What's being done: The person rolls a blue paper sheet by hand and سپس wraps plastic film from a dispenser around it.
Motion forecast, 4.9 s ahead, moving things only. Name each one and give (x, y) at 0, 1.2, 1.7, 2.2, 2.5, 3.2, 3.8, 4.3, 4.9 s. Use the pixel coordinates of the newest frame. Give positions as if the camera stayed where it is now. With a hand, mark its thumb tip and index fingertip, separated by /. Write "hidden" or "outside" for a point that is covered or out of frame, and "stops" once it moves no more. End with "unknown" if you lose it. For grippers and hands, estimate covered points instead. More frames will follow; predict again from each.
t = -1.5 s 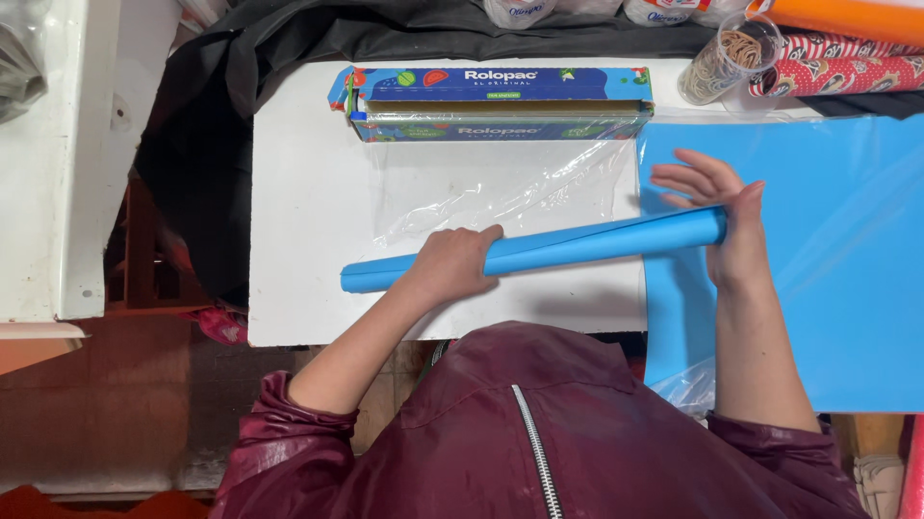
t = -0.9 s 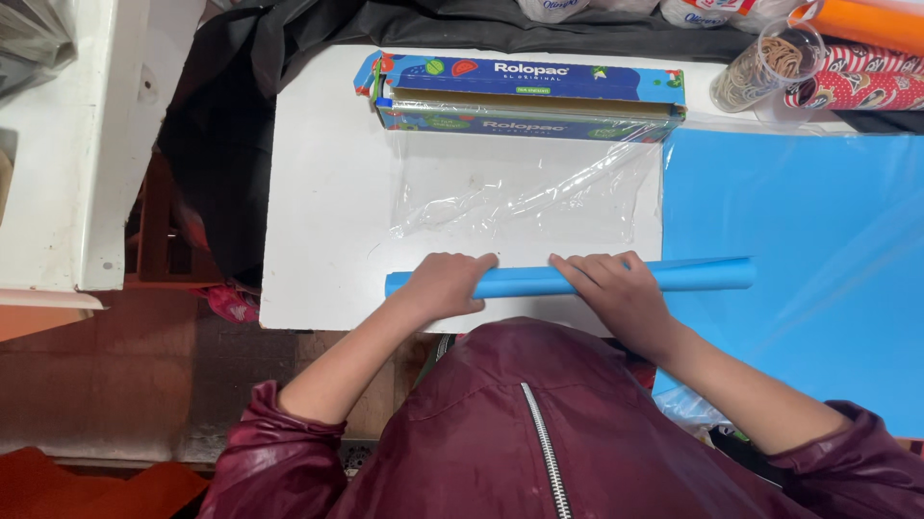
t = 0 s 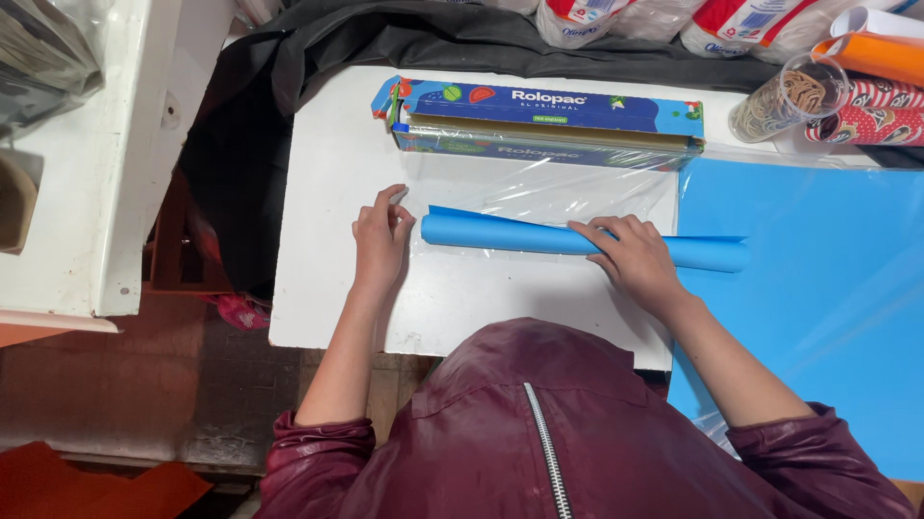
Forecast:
left hand: (407, 220)/(403, 190) (442, 242)/(439, 239) (515, 258)/(537, 216) (528, 246)/(541, 221) (529, 247)/(541, 220) (531, 245)/(540, 218) (499, 228)/(483, 192) (422, 246)/(410, 217) (392, 206)/(395, 206)
right hand: (588, 252)/(573, 223) (588, 251)/(571, 220) (588, 251)/(570, 219) (644, 265)/(651, 260) (643, 267)/(641, 266) (591, 264)/(605, 231) (554, 237)/(558, 213) (553, 229)/(555, 209) (556, 227)/(554, 210)

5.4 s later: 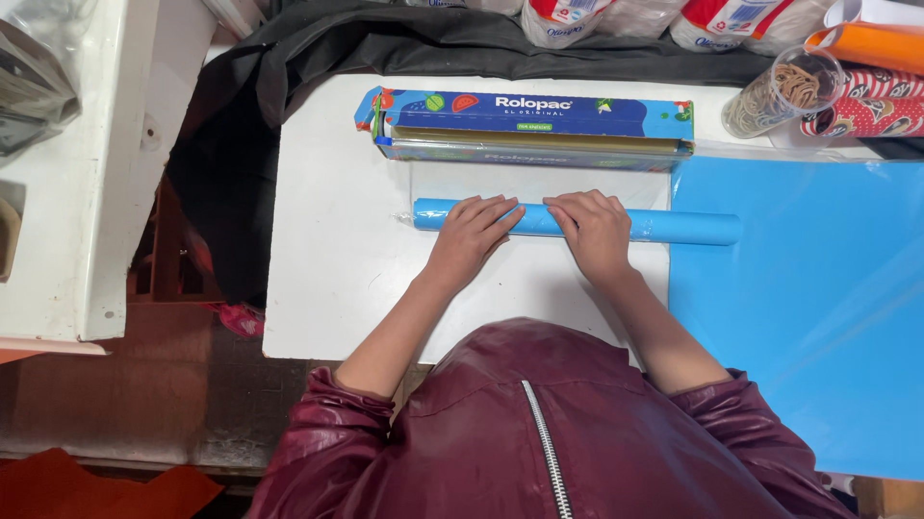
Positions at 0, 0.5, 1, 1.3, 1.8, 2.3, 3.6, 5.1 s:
rolled blue paper sheet: (576, 222) (576, 211) (581, 210) (580, 208) (578, 207) (575, 205) (577, 196) (600, 160)
clear plastic film sheet: (537, 202) (537, 194) (545, 192) (544, 191) (566, 193) (542, 195) (543, 190) (554, 159)
left hand: (509, 235)/(525, 208) (517, 234)/(525, 194) (512, 212)/(513, 196) (512, 210)/(513, 194) (516, 215)/(512, 199) (514, 211)/(523, 184) (507, 204)/(516, 181) (498, 171)/(516, 129)
right hand: (549, 208)/(547, 203) (549, 224)/(556, 203) (399, 146)/(398, 140) (390, 136)/(387, 136) (466, 142)/(461, 143) (656, 149)/(651, 149) (593, 211)/(600, 181) (612, 177)/(611, 139)

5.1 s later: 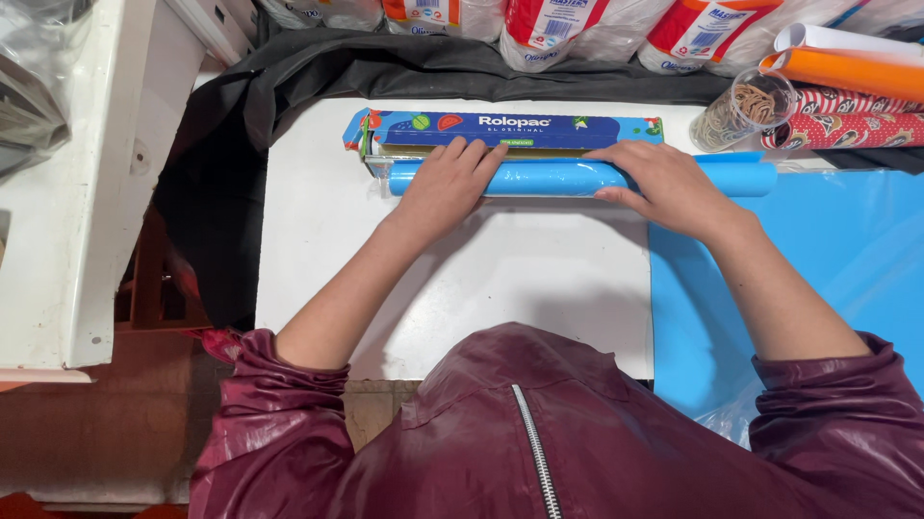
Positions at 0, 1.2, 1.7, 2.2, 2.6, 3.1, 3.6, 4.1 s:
rolled blue paper sheet: (580, 177) (580, 234) (600, 242) (599, 260) (619, 234) (612, 232) (596, 248) (606, 246)
clear plastic film sheet: (537, 177) (541, 241) (549, 252) (549, 264) (556, 240) (548, 227) stops
left hand: (484, 190)/(500, 150) (471, 285)/(488, 240) (492, 294)/(516, 259) (482, 299)/(501, 260) (460, 288)/(463, 244) (429, 218)/(427, 216) (445, 228)/(451, 224) (460, 229)/(426, 214)
right hand: (593, 192)/(590, 157) (602, 240)/(598, 216) (585, 253)/(553, 199) (582, 289)/(560, 256) (592, 250)/(579, 225) (600, 249)/(591, 226) (597, 274)/(594, 259) (602, 267)/(595, 245)

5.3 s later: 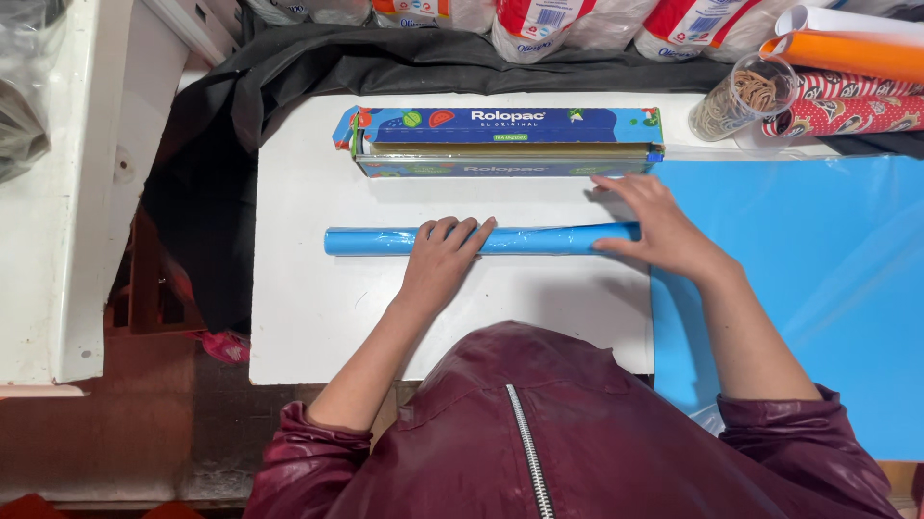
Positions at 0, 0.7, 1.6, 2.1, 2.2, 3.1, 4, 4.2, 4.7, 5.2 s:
left hand: (476, 252)/(490, 223) (477, 251)/(488, 226) (485, 247)/(473, 211) (384, 158)/(367, 150) (383, 156)/(368, 152) (370, 141)/(372, 149) (374, 146)/(377, 150) (375, 145)/(381, 151) (362, 147)/(372, 159) (360, 153)/(369, 167)
right hand: (595, 246)/(595, 182) (562, 164)/(559, 157) (432, 134)/(424, 124) (653, 156)/(640, 152) (652, 161)/(642, 155) (662, 144)/(668, 147) (656, 140)/(653, 144) (664, 142)/(655, 154) (689, 138)/(677, 157) (705, 144)/(693, 164)

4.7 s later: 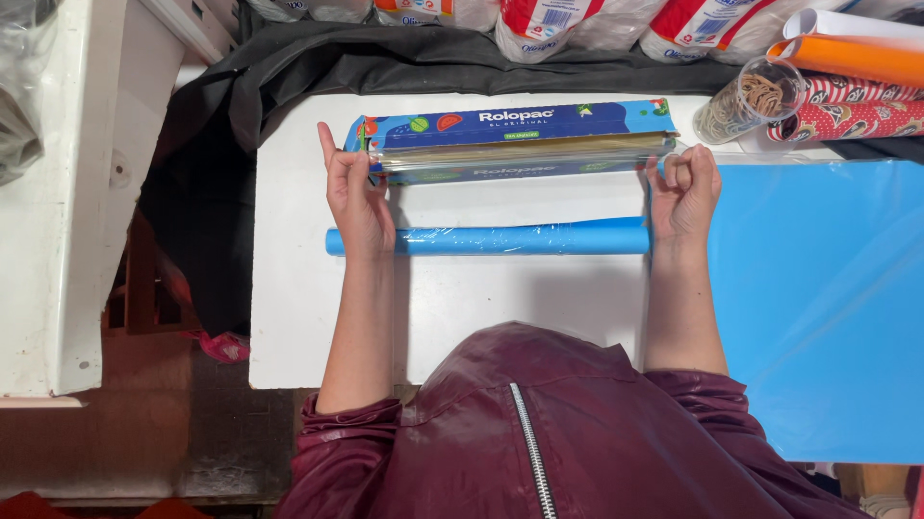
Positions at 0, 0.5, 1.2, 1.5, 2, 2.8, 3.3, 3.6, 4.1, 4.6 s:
clear plastic film sheet: (520, 157) (526, 166) (519, 184) (523, 189) (535, 187) (538, 192) (520, 224) stops
left hand: (363, 152)/(374, 165) (361, 159)/(371, 173) (356, 185)/(368, 196) (360, 189)/(369, 196) (372, 189)/(373, 205) (360, 202)/(361, 226) (378, 266)/(381, 278) stops
right hand: (695, 145)/(683, 164) (712, 152)/(699, 172) (711, 187)/(695, 207) (720, 196)/(702, 215) (721, 188)/(719, 212) (755, 183)/(747, 201) (678, 270)/(674, 272) (672, 269)/(667, 273) (663, 267)/(657, 274) (661, 263)/(656, 271)

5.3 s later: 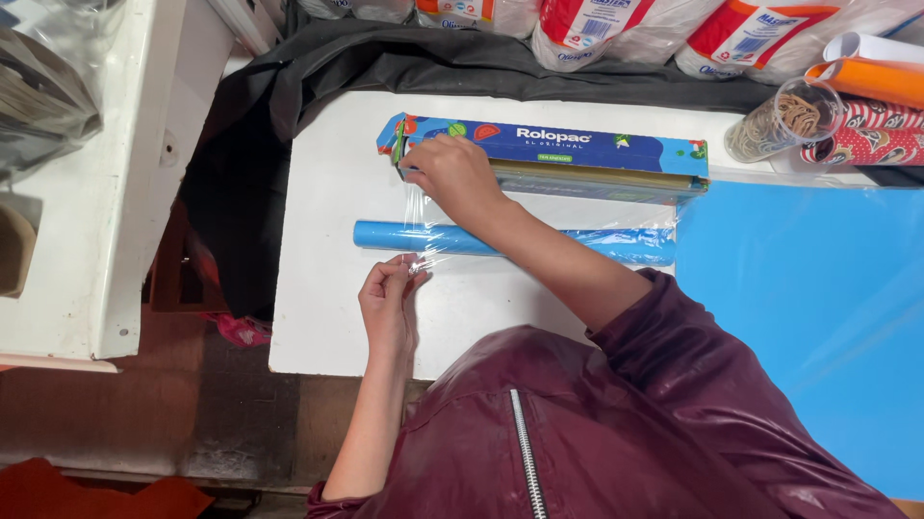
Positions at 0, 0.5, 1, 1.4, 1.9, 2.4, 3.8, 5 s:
clear plastic film sheet: (556, 219) (556, 217) (558, 219) (562, 222) (575, 218) (551, 220) (552, 224) (558, 216)
left hand: (405, 267)/(408, 275) (405, 266)/(406, 274) (407, 269)/(407, 277) (420, 266)/(422, 274) (444, 255)/(445, 263) (400, 256)/(402, 272) (413, 264)/(417, 277) (414, 271)/(419, 278)
right hand: (410, 173)/(406, 166) (412, 168)/(408, 162) (398, 166)/(391, 154) (434, 166)/(428, 164) (449, 159)/(443, 153) (720, 214)/(731, 220) (675, 278)/(703, 274) (438, 170)/(436, 161)

